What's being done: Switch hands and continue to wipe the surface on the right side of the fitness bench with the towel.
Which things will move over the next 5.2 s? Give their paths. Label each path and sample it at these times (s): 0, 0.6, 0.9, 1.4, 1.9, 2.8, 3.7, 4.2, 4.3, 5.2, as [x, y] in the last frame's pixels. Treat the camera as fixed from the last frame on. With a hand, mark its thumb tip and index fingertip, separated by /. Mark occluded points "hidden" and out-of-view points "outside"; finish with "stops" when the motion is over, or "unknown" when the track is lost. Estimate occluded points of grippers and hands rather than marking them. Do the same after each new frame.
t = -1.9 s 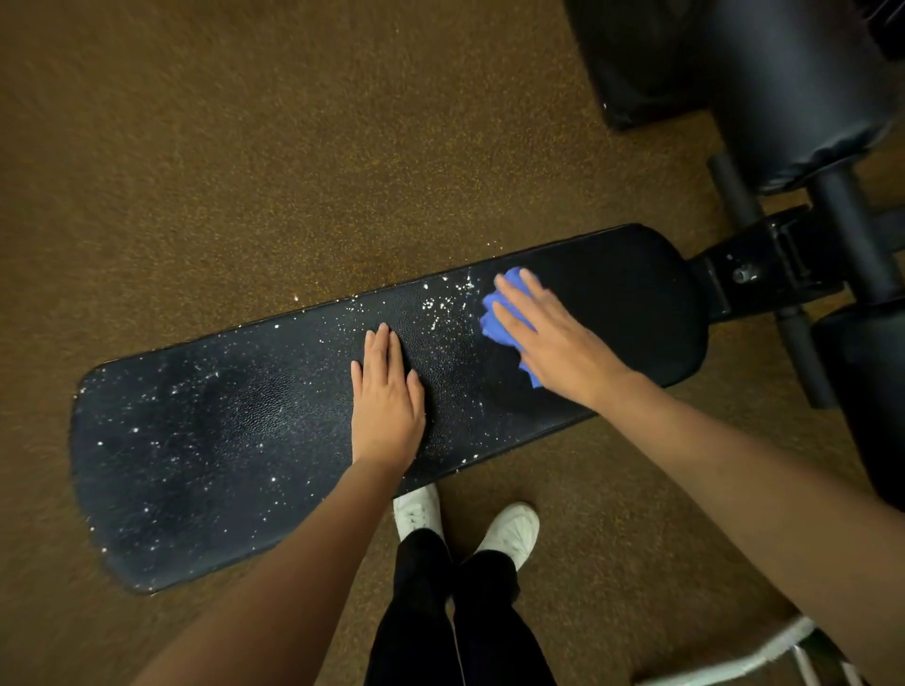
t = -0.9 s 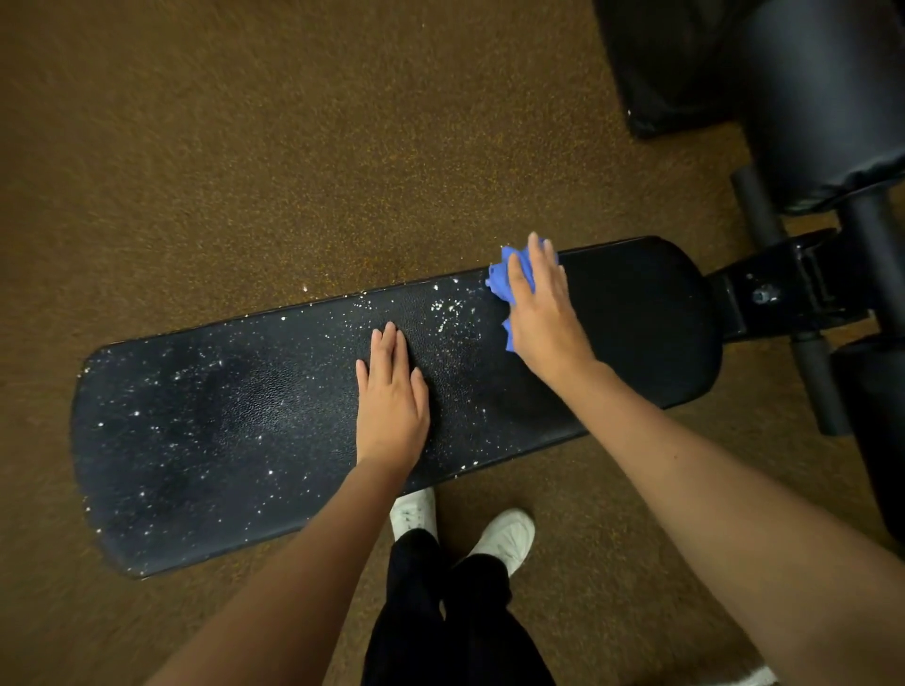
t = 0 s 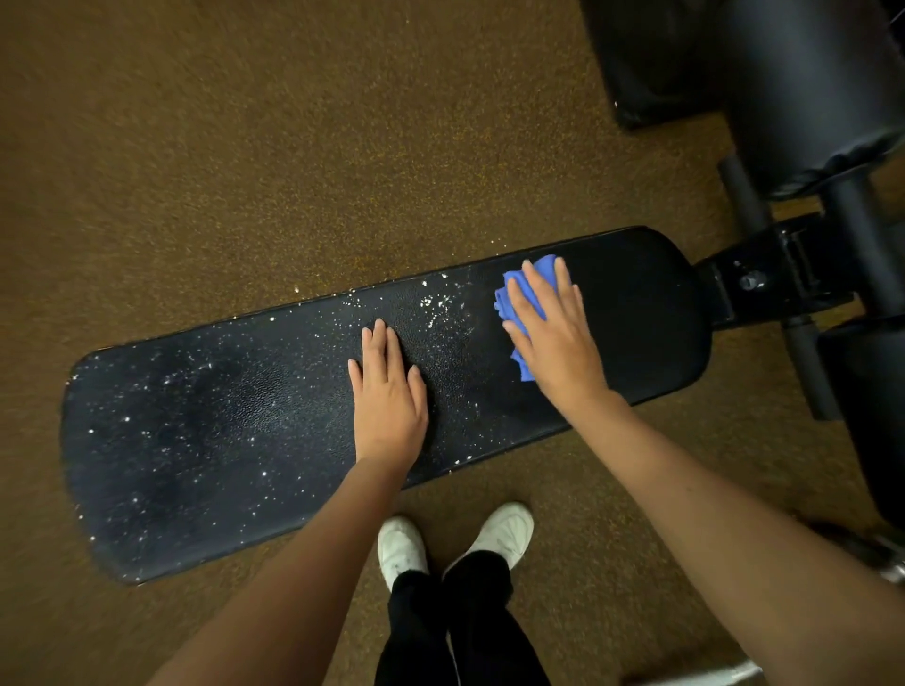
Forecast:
blue towel: [530, 311] [531, 369] [569, 363] [586, 380] [561, 381] [542, 353] [502, 285] [472, 272] [446, 278] [476, 289]
right hand: [509, 324]/[515, 290] [522, 405]/[513, 345] [550, 397]/[557, 335] [565, 424]/[569, 356] [534, 426]/[544, 354] [516, 396]/[529, 325] [490, 329]/[487, 262] [464, 312]/[453, 249] [447, 321]/[428, 260] [480, 334]/[454, 271]

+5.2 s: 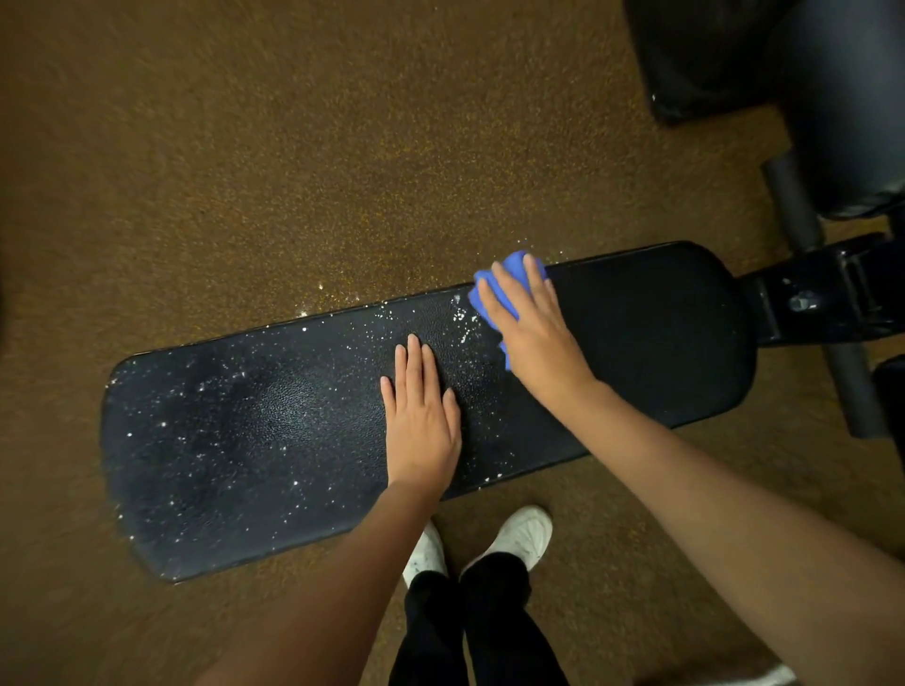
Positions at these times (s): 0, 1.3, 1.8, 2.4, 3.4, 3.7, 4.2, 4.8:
blue towel: [509, 303] [522, 324] [503, 380] [541, 376] [518, 429] [576, 414] [560, 409] [541, 363]
left hand: [444, 387]/[420, 348] [439, 393]/[422, 349] [438, 395]/[422, 348] [436, 416]/[423, 372] [446, 438]/[425, 388] [443, 432]/[424, 387] stops
right hand: [512, 348]/[488, 285] [523, 371]/[501, 307] [522, 421]/[483, 364] [547, 415]/[526, 354] [513, 478]/[499, 412] [571, 461]/[567, 391] [554, 453]/[551, 386] [515, 408]/[520, 337]

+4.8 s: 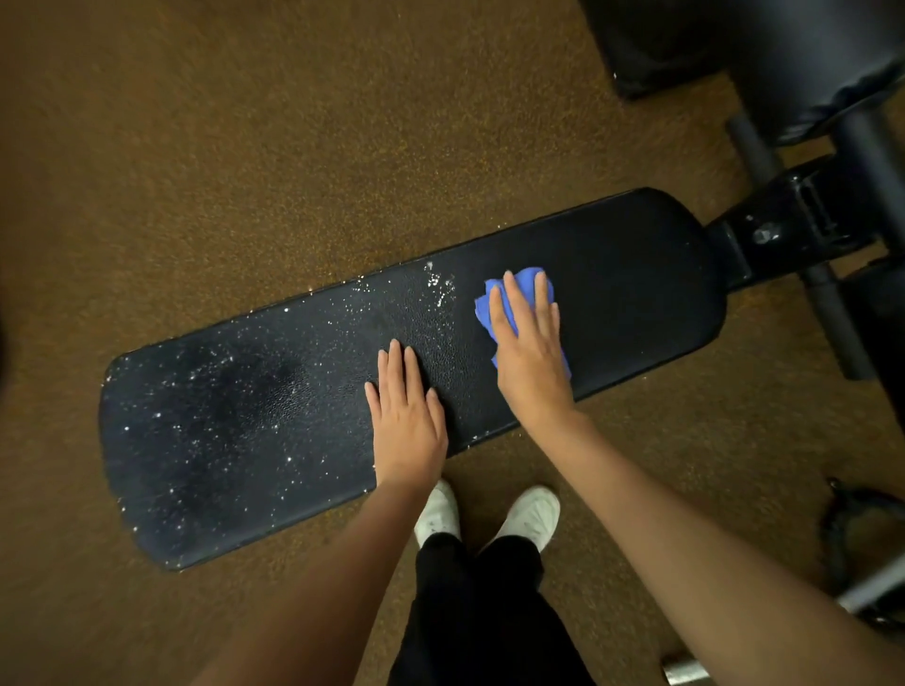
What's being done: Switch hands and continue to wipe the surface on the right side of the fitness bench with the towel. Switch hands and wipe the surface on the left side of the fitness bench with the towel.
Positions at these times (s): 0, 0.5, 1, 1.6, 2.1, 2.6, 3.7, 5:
blue towel: [518, 320] [493, 281] [464, 265] [464, 279] [444, 284] [443, 279] [434, 322] [436, 320]
left hand: [429, 388]/[405, 347] [409, 350]/[393, 311] [411, 350]/[393, 311] [406, 350]/[394, 312] [408, 301]/[387, 263] [461, 271]/[442, 240] [431, 351]/[452, 287] [464, 325]/[464, 287]
right hand: [498, 368]/[494, 296] [474, 324]/[470, 260] [465, 310]/[444, 246] [470, 321]/[451, 256] [485, 307]/[475, 246] [519, 341]/[534, 288] [515, 350]/[541, 289] [514, 354]/[540, 291]

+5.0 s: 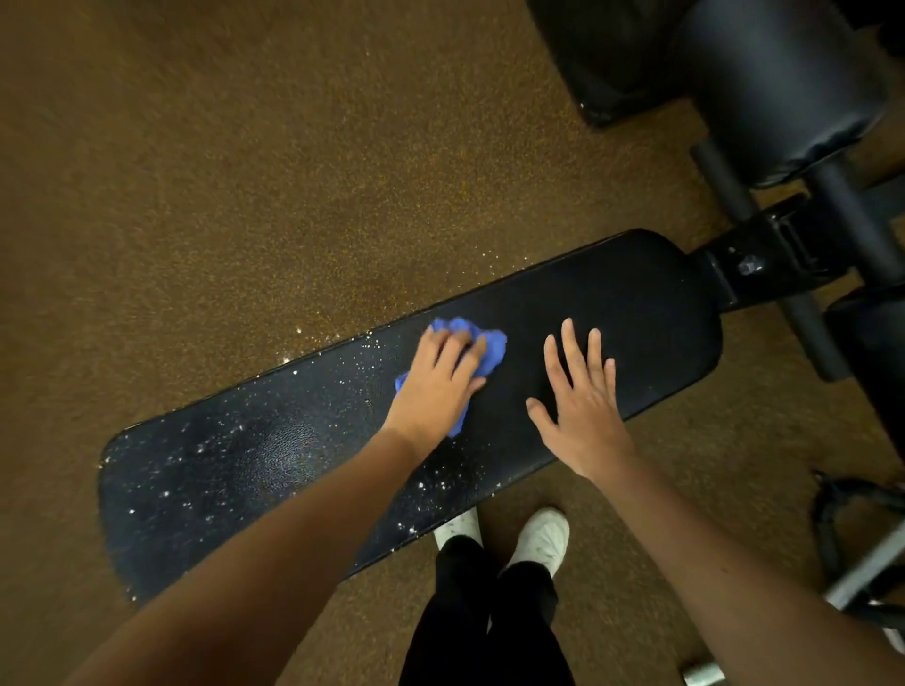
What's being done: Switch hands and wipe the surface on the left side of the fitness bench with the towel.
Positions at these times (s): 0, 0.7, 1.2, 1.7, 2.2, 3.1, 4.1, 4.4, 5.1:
blue towel: [448, 371] [449, 376] [472, 426] [484, 448] [474, 449] [471, 392] [428, 363] [421, 335] [439, 326]
left hand: [476, 374]/[473, 336] [475, 377]/[475, 341] [497, 422]/[495, 386] [508, 450]/[505, 410] [500, 449]/[490, 409] [497, 393]/[492, 355] [445, 359]/[434, 322] [437, 323]/[425, 287] [455, 314]/[444, 283]
right hand: [528, 398]/[548, 335] [533, 396]/[549, 336] [542, 389]/[549, 338] [547, 392]/[550, 342] [545, 395]/[549, 344] [538, 397]/[548, 342] [534, 393]/[545, 341] stops

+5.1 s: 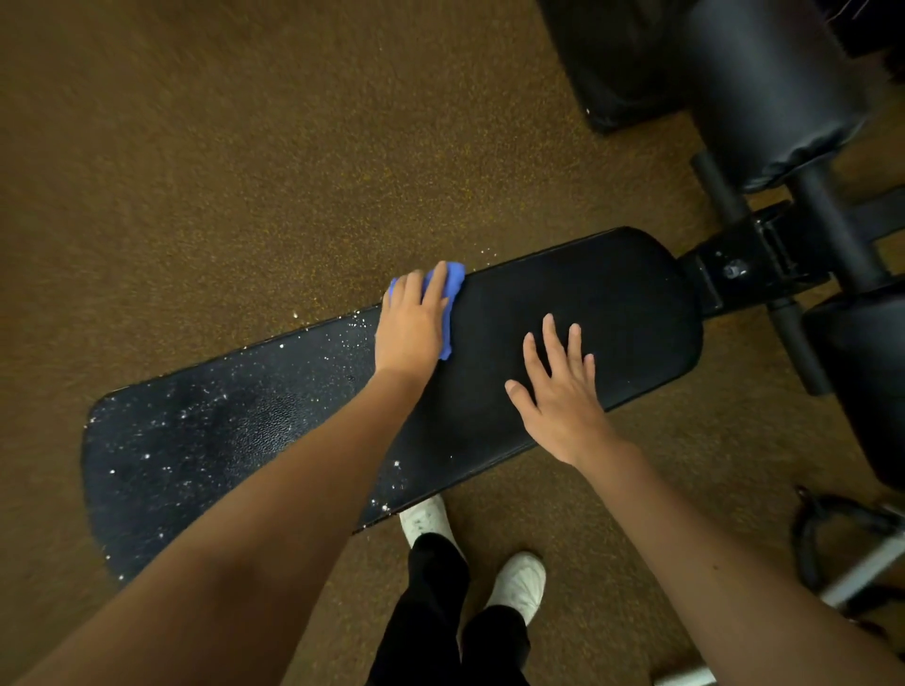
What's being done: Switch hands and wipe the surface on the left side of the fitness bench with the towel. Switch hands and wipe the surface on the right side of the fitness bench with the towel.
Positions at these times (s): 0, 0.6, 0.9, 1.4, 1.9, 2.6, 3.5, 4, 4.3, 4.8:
blue towel: [426, 310] [433, 335] [450, 427] [456, 431] [449, 430] [449, 424] [458, 433] [446, 449] [406, 477] [369, 501]
left hand: [441, 298]/[433, 269] [445, 341]/[449, 298] [467, 453]/[478, 395] [478, 444]/[463, 390] [473, 425]/[451, 390] [330, 454]/[322, 410] [321, 454]/[321, 406] [322, 450]/[321, 405] [324, 450]/[322, 407] [319, 458]/[322, 407]
right hand: [508, 379]/[526, 330] [511, 383]/[526, 332] [510, 385]/[527, 332] [512, 397]/[520, 349] [507, 413]/[506, 364] [430, 452]/[426, 402] [438, 451]/[448, 401] [425, 475]/[435, 421] [404, 499]/[397, 454] [358, 524]/[354, 479]

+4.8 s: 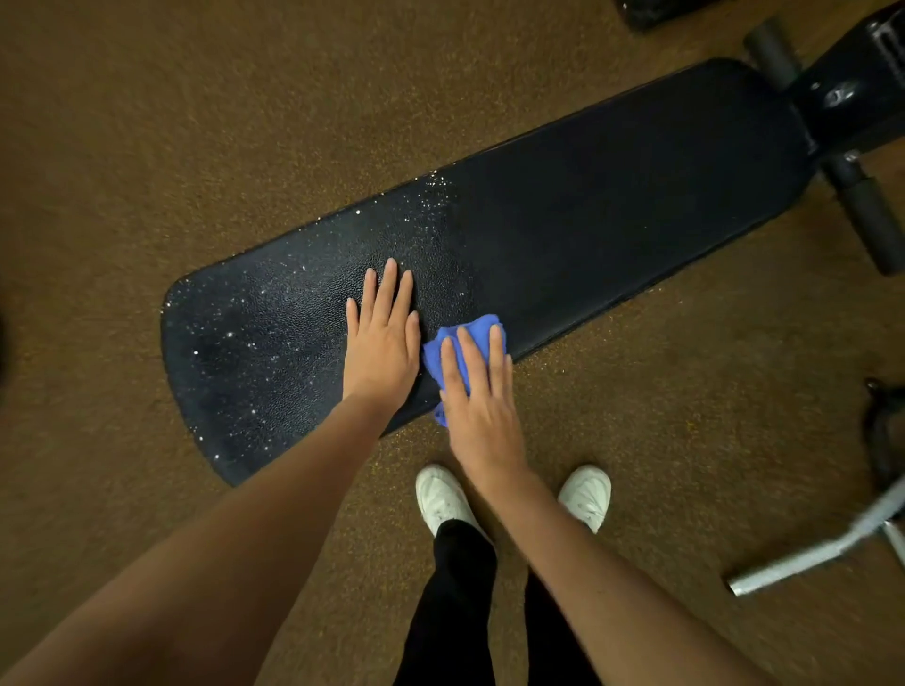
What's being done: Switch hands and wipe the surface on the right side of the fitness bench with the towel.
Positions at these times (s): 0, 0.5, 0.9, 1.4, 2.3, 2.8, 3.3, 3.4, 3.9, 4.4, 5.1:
blue towel: [464, 364] [483, 345] [466, 319] [455, 323] [507, 279] [459, 248] [461, 202] [452, 184] [463, 181] [459, 186] [431, 192]
left hand: [414, 313]/[406, 273] [411, 307]/[401, 272] [391, 288]/[381, 255] [389, 286]/[382, 256] [390, 283]/[383, 255] [391, 277]/[375, 247] [394, 275]/[371, 247] [394, 276]/[370, 248] [393, 273]/[371, 248] [389, 269]/[373, 248] [375, 287]/[351, 266]
right hand: [453, 391]/[448, 339] [487, 371]/[472, 321] [471, 358]/[450, 298] [465, 354]/[441, 300] [516, 299]/[491, 252] [478, 270]/[443, 224] [478, 226]/[446, 179] [456, 216]/[441, 161] [467, 221]/[450, 160] [471, 215]/[448, 156] [431, 247]/[414, 174]

